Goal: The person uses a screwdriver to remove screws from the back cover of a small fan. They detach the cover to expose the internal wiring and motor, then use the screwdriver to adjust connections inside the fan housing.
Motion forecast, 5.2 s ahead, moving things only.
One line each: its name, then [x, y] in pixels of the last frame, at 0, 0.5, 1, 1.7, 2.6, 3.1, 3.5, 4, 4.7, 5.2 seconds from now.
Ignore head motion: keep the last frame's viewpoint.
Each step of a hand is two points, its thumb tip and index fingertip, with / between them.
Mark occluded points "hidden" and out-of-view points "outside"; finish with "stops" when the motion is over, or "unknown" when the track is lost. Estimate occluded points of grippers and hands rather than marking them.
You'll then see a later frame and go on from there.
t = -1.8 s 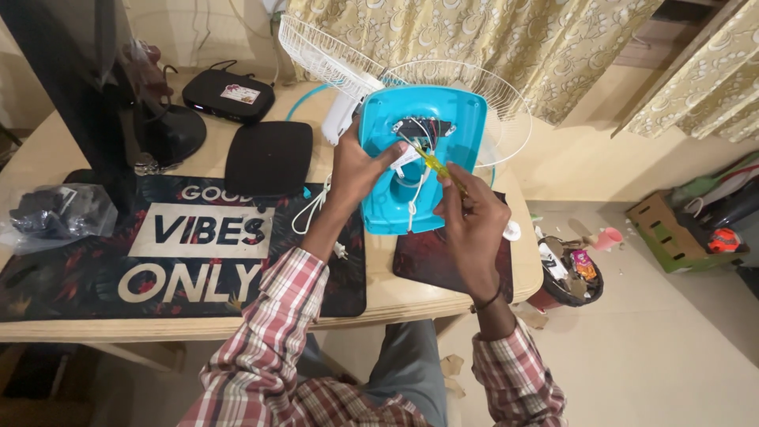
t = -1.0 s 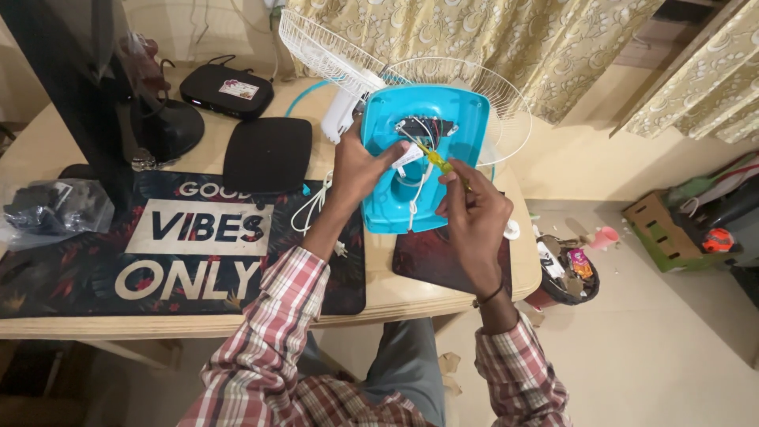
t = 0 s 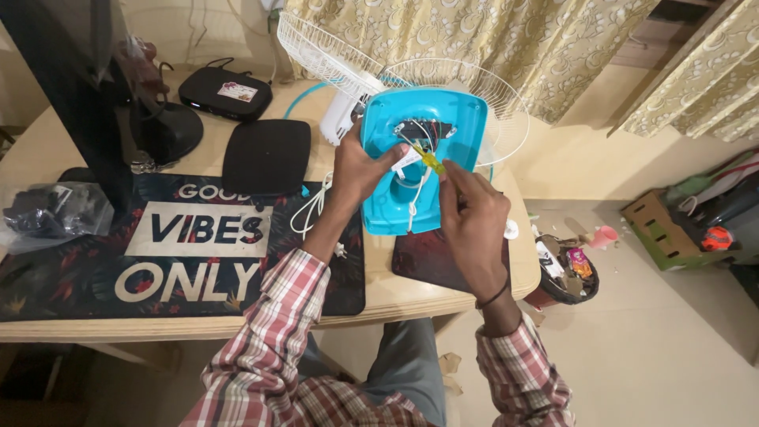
turquoise and white table fan: [419, 148] [416, 147] [417, 148] [418, 147] [407, 148] [412, 157] [415, 159] [421, 154] [420, 150] [411, 135]
yellow screwdriver: [431, 161] [433, 154] [437, 162] [431, 158] [535, 236] [480, 241] stops
left hand: [406, 148]/[388, 124] [404, 146]/[389, 121] [406, 146]/[387, 120] [405, 144]/[390, 121] [390, 137]/[380, 122] [397, 149]/[384, 128] [400, 151]/[381, 136] [399, 144]/[385, 137] [400, 144]/[384, 129] [390, 142]/[369, 114]
right hand: [446, 177]/[445, 161] [446, 189]/[431, 157] [442, 191]/[429, 164] [432, 188]/[421, 166] [530, 245]/[544, 238] [487, 246]/[488, 239] [440, 153]/[443, 159] [392, 140]/[401, 146] [403, 146]/[414, 145] [497, 262]/[504, 259]

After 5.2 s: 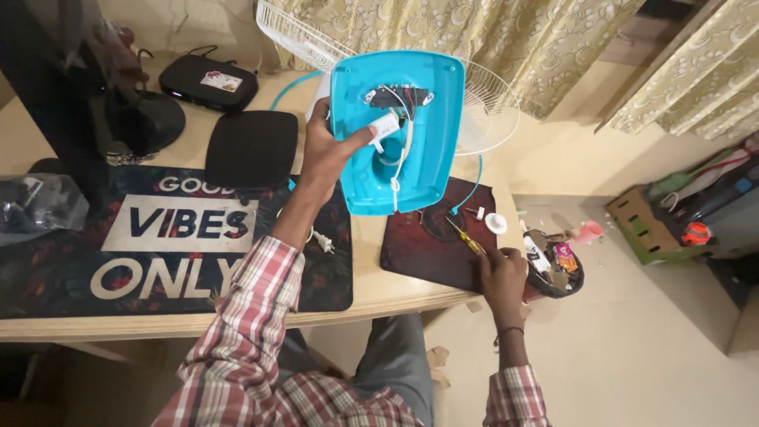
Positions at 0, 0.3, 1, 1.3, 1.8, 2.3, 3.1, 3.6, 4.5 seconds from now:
yellow screwdriver: [467, 238] [467, 233] [402, 151] [396, 149] [392, 147] [386, 148] [370, 157] [375, 139] [377, 134]
left hand: [374, 131]/[353, 102] [373, 131]/[362, 109] [365, 124]/[355, 115] [363, 126]/[354, 115] [363, 126]/[355, 118] [363, 127]/[353, 116] [365, 126]/[353, 105] [366, 126]/[355, 108] [370, 123]/[353, 100]
right hand: [481, 253]/[488, 251] [481, 244]/[486, 242] [434, 174]/[434, 160] [431, 172]/[430, 160] [429, 168]/[429, 157] [422, 168]/[425, 155] [411, 178]/[401, 161] [432, 172]/[419, 137] [434, 168]/[420, 145]

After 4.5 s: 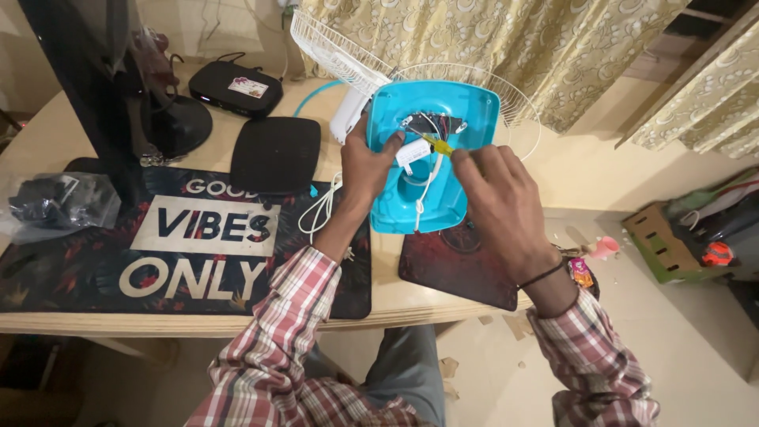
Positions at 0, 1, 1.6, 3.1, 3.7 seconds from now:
yellow screwdriver: [441, 146] [445, 143] [437, 142] [444, 140] [464, 136]
right hand: [469, 180]/[457, 156] [464, 173]/[443, 154] [453, 168]/[442, 141] [457, 165]/[441, 142] [477, 157]/[474, 142]

